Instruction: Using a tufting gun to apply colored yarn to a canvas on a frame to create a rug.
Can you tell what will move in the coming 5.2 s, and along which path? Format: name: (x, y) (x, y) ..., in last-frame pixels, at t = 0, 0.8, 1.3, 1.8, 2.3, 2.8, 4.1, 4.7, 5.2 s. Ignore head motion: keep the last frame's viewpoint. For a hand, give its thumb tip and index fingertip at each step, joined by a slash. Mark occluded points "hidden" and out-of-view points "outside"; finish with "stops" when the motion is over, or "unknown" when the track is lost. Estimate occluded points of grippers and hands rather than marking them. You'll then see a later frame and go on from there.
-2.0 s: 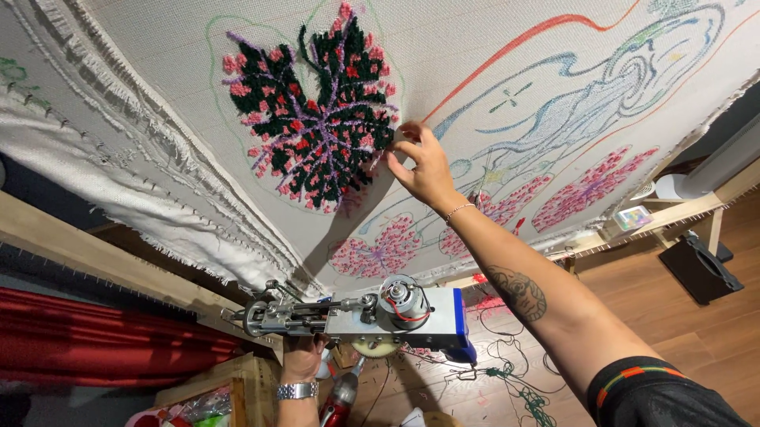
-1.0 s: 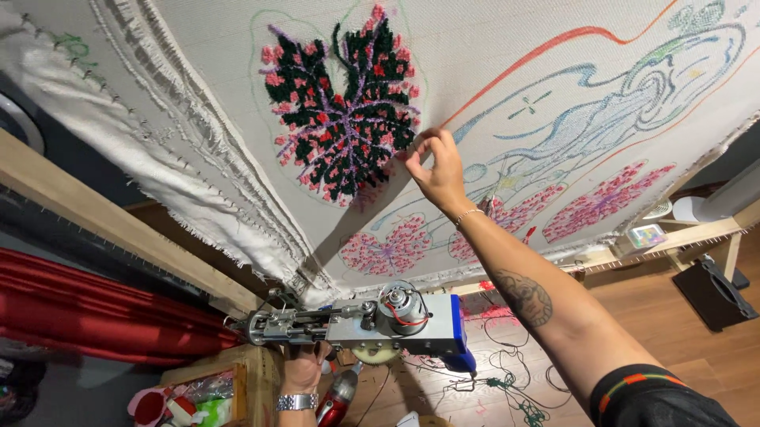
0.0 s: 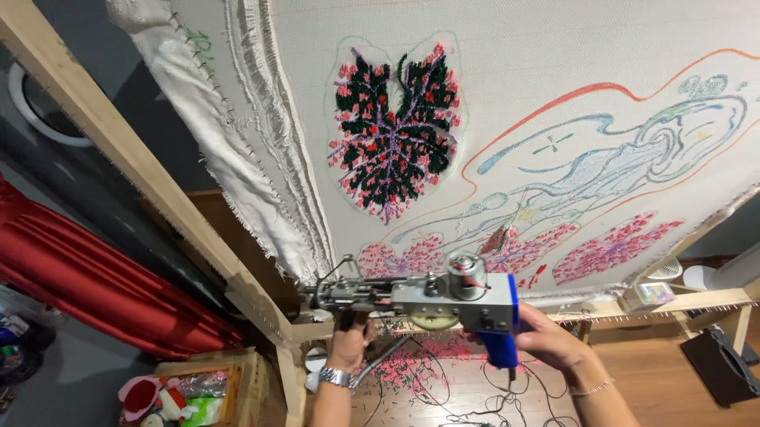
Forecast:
silver and blue tufting gun: (418, 298) (526, 302) (520, 302) (500, 300) (480, 287) (464, 276) (416, 258) stops
left hand: (364, 308)/(369, 321) (450, 295)/(448, 298) (449, 285)/(448, 290) (444, 289)/(444, 290) (436, 275)/(435, 277) (428, 266)/(429, 267) (380, 231)/(367, 230) (367, 226)/(358, 221) (365, 223)/(358, 219)
right hand: (525, 337)/(482, 306) (557, 353)/(558, 355) (551, 362)/(551, 355) (535, 361)/(536, 346) (505, 349)/(511, 336) (473, 328)/(483, 325) (421, 302)/(431, 280) (411, 311)/(420, 301) (409, 313)/(418, 305)

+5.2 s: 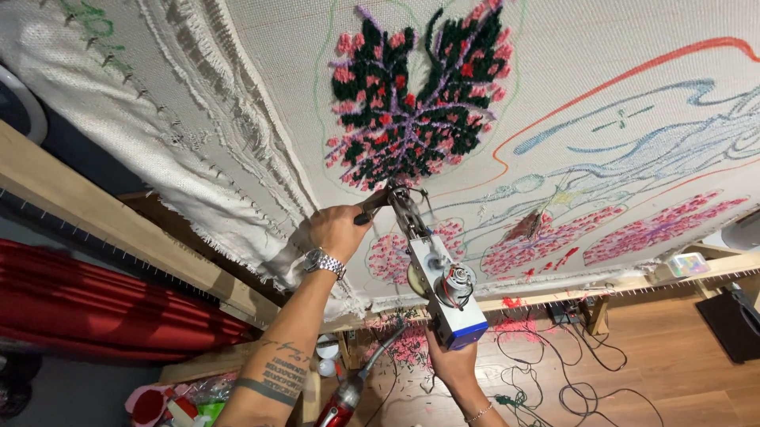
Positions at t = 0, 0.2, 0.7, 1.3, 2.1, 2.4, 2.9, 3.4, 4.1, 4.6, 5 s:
silver and blue tufting gun: (432, 262) (432, 262) (436, 265) (503, 297) (540, 296) (543, 286) (547, 262) (563, 274) (572, 301) (563, 298) (545, 290)
left hand: (371, 221)/(360, 215) (371, 219)/(359, 214) (374, 220)/(361, 219) (465, 278)/(452, 277) (477, 286)/(476, 287) (484, 278)/(482, 281) (470, 254)/(469, 253) (483, 256)/(482, 257) (497, 281)/(491, 262) (488, 279)/(491, 276) (482, 276)/(485, 274)
right hand: (426, 329)/(436, 317) (426, 329)/(436, 317) (432, 334)/(445, 320) (523, 376)/(530, 351) (576, 370)/(569, 354) (590, 354)/(582, 337) (601, 325)/(594, 307) (597, 336)/(594, 315) (593, 358)/(598, 337) (589, 357)/(594, 337) (566, 351)/(571, 335)

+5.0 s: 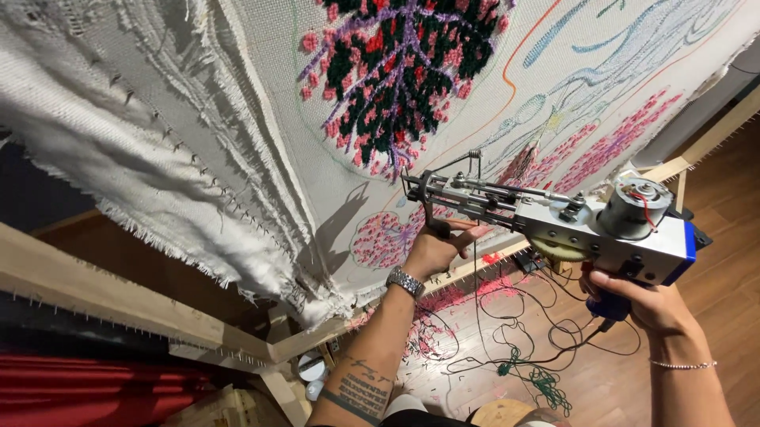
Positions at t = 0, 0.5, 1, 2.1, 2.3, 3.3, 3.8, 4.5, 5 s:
silver and blue tufting gun: (553, 223) (521, 235) (500, 233) (431, 221) (426, 216) (432, 209) (489, 233) (459, 250) (382, 296)
left hand: (483, 231)/(481, 230) (456, 225)/(452, 222) (441, 223)/(434, 225) (365, 192)/(335, 202) (361, 189)/(329, 197) (354, 181)/(328, 191) (423, 211)/(420, 204) (406, 244)/(405, 249) (351, 275)/(361, 266)
right hand: (597, 279)/(594, 261) (546, 294)/(548, 289) (520, 289)/(527, 288) (441, 287)/(440, 275) (436, 282)/(433, 270) (441, 281)/(439, 263) (515, 303)/(514, 286) (551, 324)/(520, 297) (372, 168)/(376, 165)

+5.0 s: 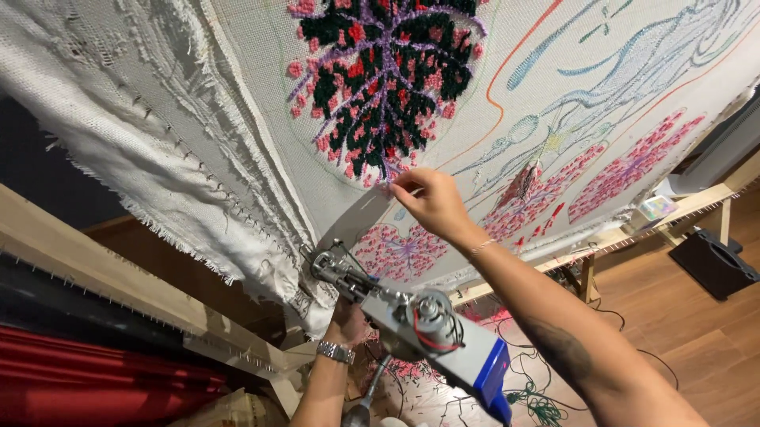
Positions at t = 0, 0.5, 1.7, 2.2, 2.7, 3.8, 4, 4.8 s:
silver and blue tufting gun: (398, 317) (413, 323) (460, 312) (423, 254) (460, 286) (447, 281) (454, 287) (515, 261)
dark green yarn strand: (534, 403) (534, 403) hidden (589, 414) outside (589, 295) (568, 319) (519, 382)
left hand: (368, 291)/(379, 284) (371, 306)/(373, 302) (430, 280)/(426, 276) (403, 254)/(401, 237) (447, 275)/(450, 258) (417, 283)/(419, 280) (424, 292)/(422, 292) (442, 257)/(446, 260)
right hand: (394, 188)/(398, 186) (392, 184)/(397, 180) (478, 332)/(474, 314) outside outside (643, 288)/(640, 259) (628, 300)/(620, 264) (556, 326)/(556, 320)

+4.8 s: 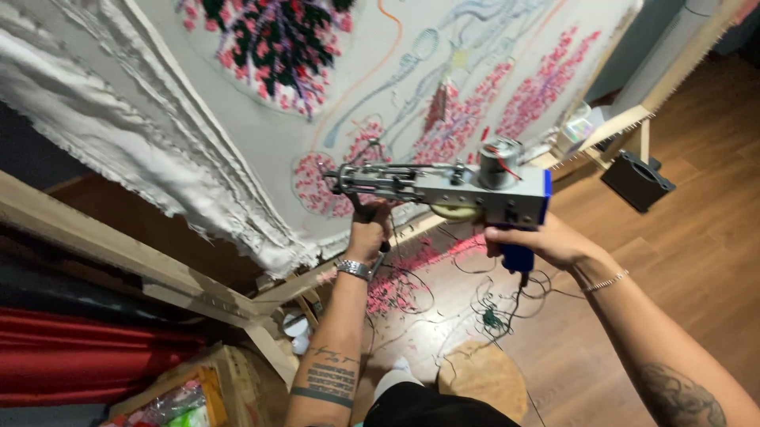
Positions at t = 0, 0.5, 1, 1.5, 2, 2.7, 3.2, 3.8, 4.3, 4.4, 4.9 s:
silver and blue tufting gun: (451, 190) (449, 179) (438, 174) (423, 171) (399, 170) (370, 167) (369, 173) (391, 169) (416, 168) (419, 167) (408, 174)
left hand: (389, 202)/(394, 204) (391, 187)/(395, 190) (387, 165)/(386, 166) (379, 170)/(377, 170) (362, 166)/(352, 162) (329, 152)/(329, 152) (325, 155)/(328, 155) (348, 157)/(342, 163) (365, 158)/(370, 166) (367, 158)/(371, 166) (366, 173)/(365, 177)
right hand: (488, 236)/(490, 233) (473, 227)/(480, 227) (453, 224)/(454, 216) (437, 222)/(437, 210) (404, 213)/(408, 204) (371, 217)/(370, 209) (371, 225)/(373, 215) (400, 220)/(400, 213) (432, 229)/(433, 224) (433, 230)/(434, 226) (428, 234)/(429, 225)

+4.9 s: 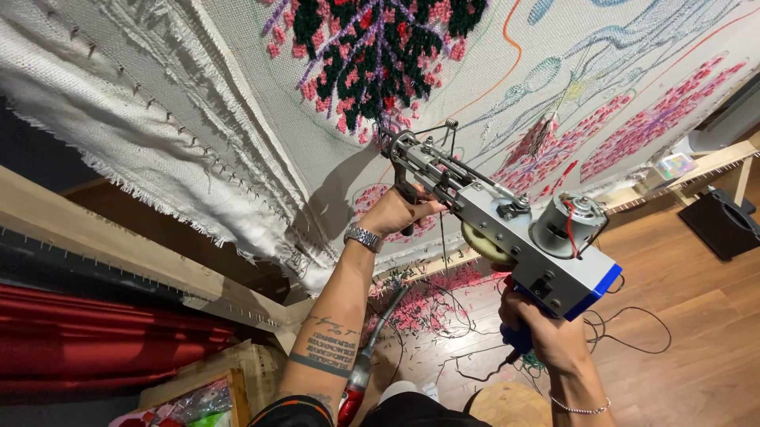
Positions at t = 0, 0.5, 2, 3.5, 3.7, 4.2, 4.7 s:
silver and blue tufting gun: (496, 221) (470, 203) (479, 198) (493, 228) (487, 227) (452, 210) (477, 216)
left hand: (442, 207)/(439, 210) (426, 189)/(414, 187) (427, 178)/(425, 186) (443, 222)/(442, 221) (439, 220)/(432, 222) (413, 200)/(411, 203) (429, 206)/(421, 206)
right hand: (516, 303)/(517, 291) (489, 280)/(486, 264) (501, 279)/(498, 265) (517, 303)/(516, 288) (511, 299)/(507, 284) (474, 273)/(478, 256) (508, 286)/(509, 271)

